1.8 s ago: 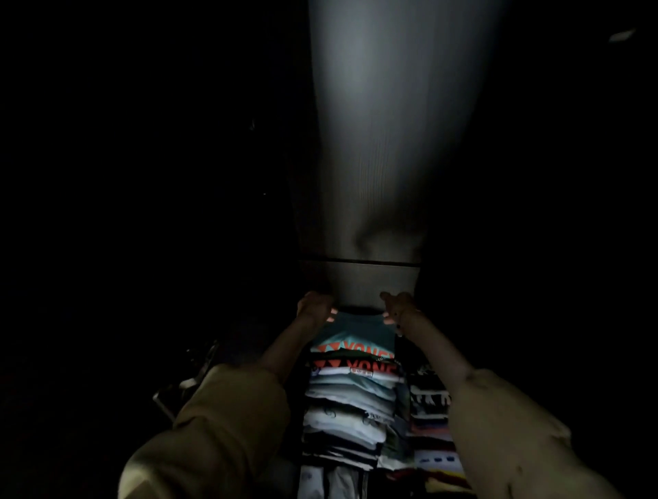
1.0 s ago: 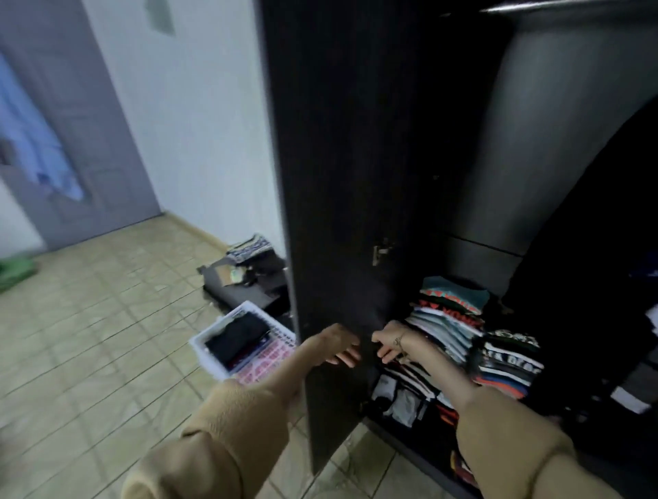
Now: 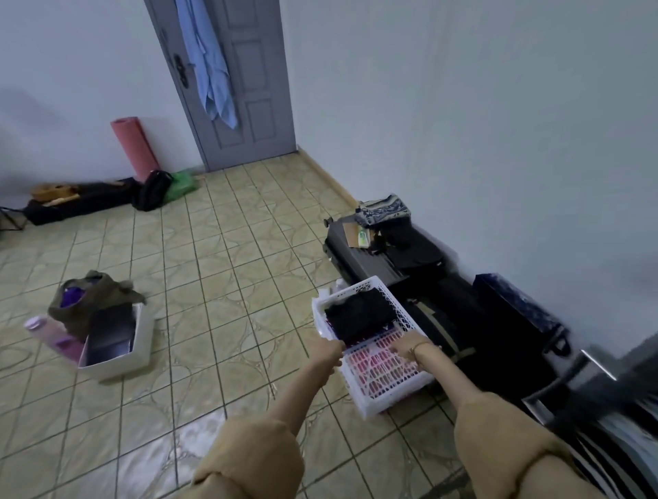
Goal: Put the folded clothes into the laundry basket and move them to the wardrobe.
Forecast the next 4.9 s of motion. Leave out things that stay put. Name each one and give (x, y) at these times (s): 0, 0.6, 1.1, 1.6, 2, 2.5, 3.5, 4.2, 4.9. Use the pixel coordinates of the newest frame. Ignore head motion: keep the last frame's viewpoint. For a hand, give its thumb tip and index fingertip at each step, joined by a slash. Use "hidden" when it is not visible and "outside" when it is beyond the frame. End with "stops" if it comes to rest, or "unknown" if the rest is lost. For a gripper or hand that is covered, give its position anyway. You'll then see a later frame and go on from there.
stack of folded clothes with black top: (360, 315) (360, 315) (361, 314) (360, 323) (360, 324) (361, 325) (368, 276) (359, 221) (336, 262)
left hand: (342, 346)/(344, 350) (348, 302)/(347, 308) (341, 312)/(336, 319) (339, 318)/(329, 327) (340, 317)/(331, 335) (343, 314)/(338, 332) (346, 255)/(347, 269) (322, 183)/(320, 216) (284, 218)/(291, 247)
right hand: (391, 347)/(397, 357) (390, 290)/(394, 292) (380, 296)/(382, 294) (376, 301)/(383, 305) (370, 306)/(382, 313) (371, 307)/(384, 315) (381, 256)/(381, 268) (376, 182)/(380, 203) (360, 223)/(362, 243)

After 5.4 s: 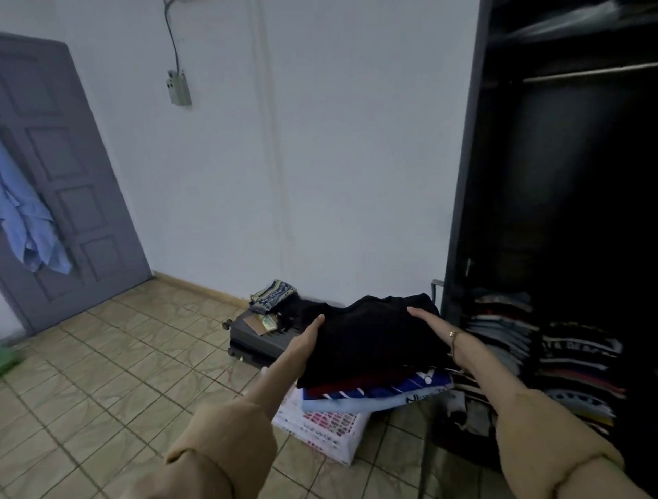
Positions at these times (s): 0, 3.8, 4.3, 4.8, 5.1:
stack of folded clothes with black top: (372, 348) (516, 285) stops
left hand: (327, 314)/(320, 341) (492, 239)/(485, 244) (517, 205)/(520, 211) (547, 237)/(555, 244) (570, 267)/(567, 276)

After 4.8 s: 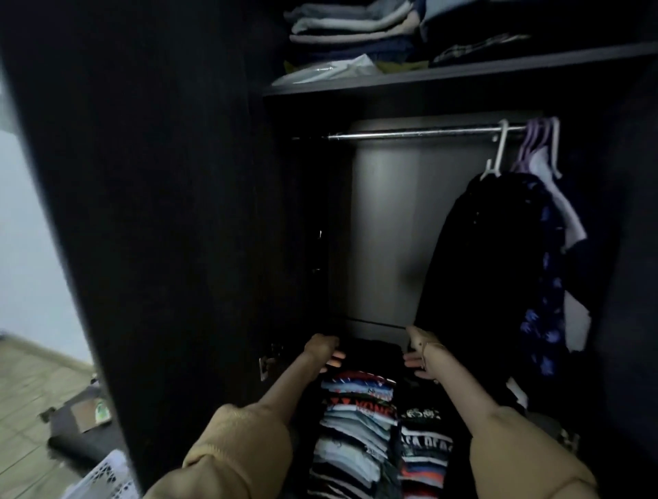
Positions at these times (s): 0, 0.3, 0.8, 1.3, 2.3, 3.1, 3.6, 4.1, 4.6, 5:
dark wooden wardrobe door: (632, 278) (632, 278) (632, 278) outside outside (529, 176) (538, 160) (376, 161) stops
dark wooden wardrobe door: (149, 237) (149, 237) (149, 237) (149, 237) (149, 237) (149, 237) (149, 237) (149, 237) (149, 237) (193, 184)
left hand: (336, 337)/(343, 347) (323, 403)/(331, 409) outside outside (589, 370)/(570, 347) (410, 252)/(413, 251) (410, 246)/(413, 248) (312, 259)/(322, 241) (40, 139)/(67, 81) (7, 88)/outside
right hand: (407, 327)/(403, 345) (426, 387)/(423, 402) outside unknown

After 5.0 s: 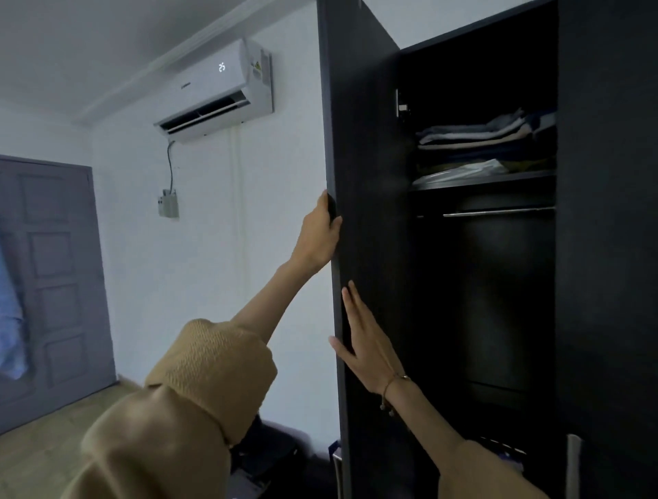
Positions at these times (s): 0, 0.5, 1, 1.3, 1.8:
dark wooden wardrobe door: (368, 257) (390, 263) (458, 257) (465, 249) (457, 248)
left hand: (339, 215)/(329, 188) (387, 213)/(383, 184) (548, 234)/(530, 177) (563, 231)/(552, 189) (552, 232)/(539, 205)
right hand: (328, 331)/(348, 286) (374, 328)/(395, 286) (525, 307)/(542, 277) (546, 298)/(562, 267) (544, 296)/(555, 270)

